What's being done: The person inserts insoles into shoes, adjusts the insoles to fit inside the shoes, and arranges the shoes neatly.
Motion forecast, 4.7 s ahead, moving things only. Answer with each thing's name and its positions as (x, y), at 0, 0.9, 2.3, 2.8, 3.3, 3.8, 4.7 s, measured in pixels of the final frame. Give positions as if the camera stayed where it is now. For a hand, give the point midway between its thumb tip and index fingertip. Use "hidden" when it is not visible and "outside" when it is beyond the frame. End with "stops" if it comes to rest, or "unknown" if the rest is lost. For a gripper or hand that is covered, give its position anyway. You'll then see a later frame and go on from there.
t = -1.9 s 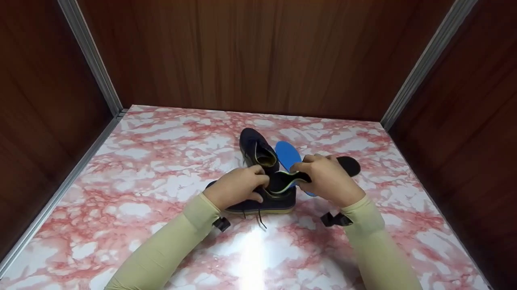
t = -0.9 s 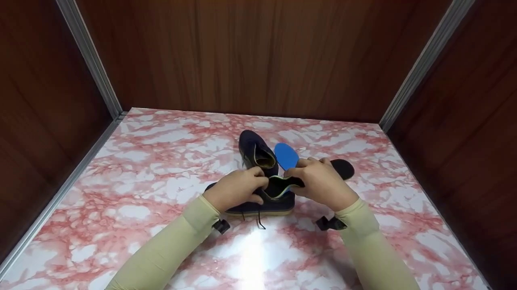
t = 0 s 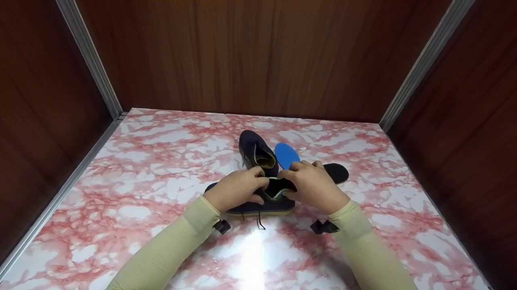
right hand: (285, 182) (295, 183) (289, 184) (295, 185) (293, 183) (290, 183) (296, 186)

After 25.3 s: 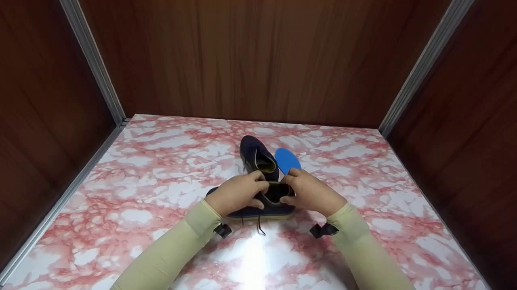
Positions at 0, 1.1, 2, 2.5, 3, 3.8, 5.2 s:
right hand: (284, 192) (286, 187) (289, 193) (287, 188) (286, 189) (284, 193) (284, 206)

